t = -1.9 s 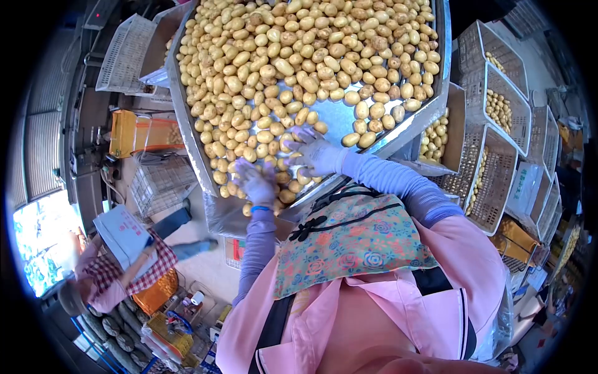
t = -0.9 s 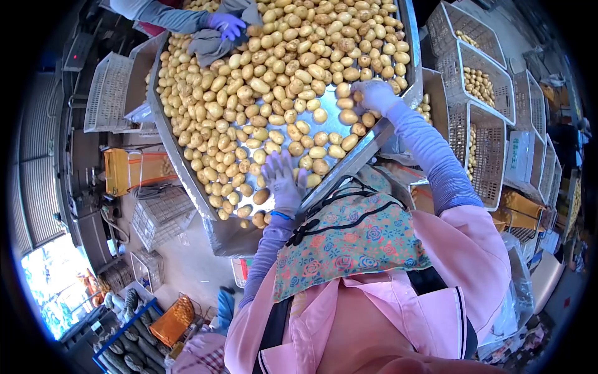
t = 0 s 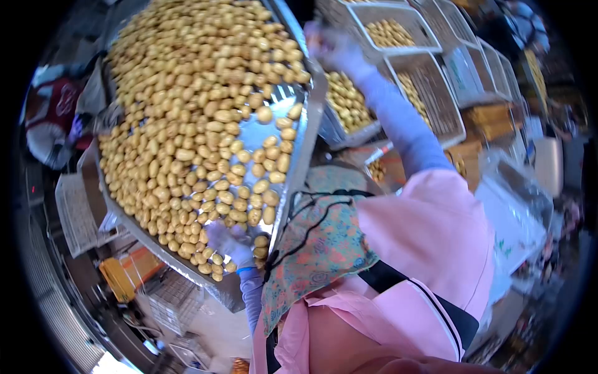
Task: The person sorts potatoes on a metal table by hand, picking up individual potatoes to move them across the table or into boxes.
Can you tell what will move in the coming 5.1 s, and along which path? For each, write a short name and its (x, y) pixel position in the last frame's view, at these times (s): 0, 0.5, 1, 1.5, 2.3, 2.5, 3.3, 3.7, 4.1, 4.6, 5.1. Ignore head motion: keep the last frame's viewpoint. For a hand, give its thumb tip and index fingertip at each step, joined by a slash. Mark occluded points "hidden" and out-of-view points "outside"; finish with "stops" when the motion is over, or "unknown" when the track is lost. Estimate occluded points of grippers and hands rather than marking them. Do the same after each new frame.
yellow potato: hidden hidden hidden hidden hidden hidden hidden hidden (233, 151) (254, 135) (337, 110)
yellow potato: hidden hidden hidden hidden hidden hidden hidden hidden hidden (228, 171) (290, 169)
left hand: (237, 224)/(217, 219) (263, 209)/(247, 195) (246, 239)/(222, 236) (260, 191)/(236, 181) (207, 183)/(196, 169) (210, 184)/(196, 177) (262, 203)/(236, 192) (243, 227)/(217, 226) (231, 203)/(206, 206) (227, 164)/(212, 153) (297, 165)/(284, 146)
right hand: (310, 56)/(310, 41) (264, 172)/(244, 159) (249, 149)/(242, 145) (240, 160)/(225, 150) (268, 156)/(257, 142) (269, 160)/(257, 144) (281, 167)/(264, 154) (265, 212)/(244, 205) (225, 145)/(219, 134) (248, 150)/(246, 143) (339, 99)/(326, 99)

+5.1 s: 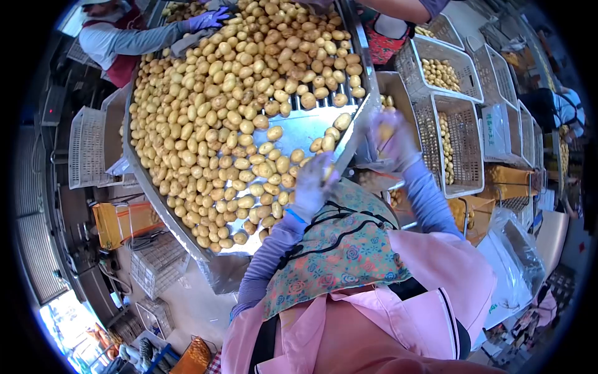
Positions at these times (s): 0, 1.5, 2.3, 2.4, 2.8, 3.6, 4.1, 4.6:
yellow potato: hidden hidden hidden hidden hidden (279, 167) (283, 155) (350, 148)
left hand: (336, 172)/(330, 150) (234, 219)/(214, 212) (247, 213)/(227, 205) (258, 216)/(240, 203) (250, 179)/(225, 173) (267, 212)/(251, 195) (261, 201)/(242, 186) (245, 200)/(224, 191)
right hand: (390, 123)/(378, 119) (354, 150)/(347, 144) (277, 222)/(261, 216) (281, 212)/(266, 210) (273, 149)/(262, 131) (286, 193)/(274, 189) (280, 161)/(273, 153) (354, 157)/(346, 145)

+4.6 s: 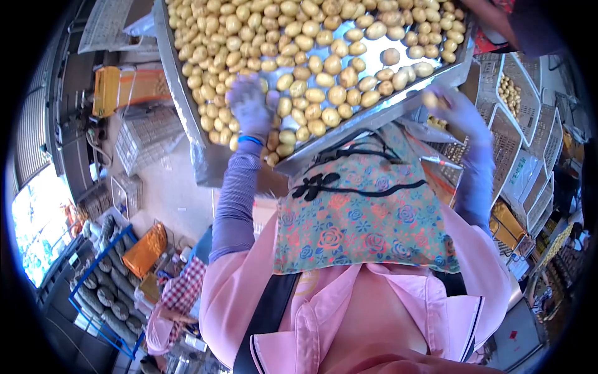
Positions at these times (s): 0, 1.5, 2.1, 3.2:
left hand: (278, 92)/(259, 73) (331, 114)/(323, 86) (282, 107)/(274, 83) (343, 40)/(339, 25)
right hand: (431, 110)/(425, 93) (364, 87)/(359, 58) (367, 75)/(362, 65) (372, 45)/(382, 29)

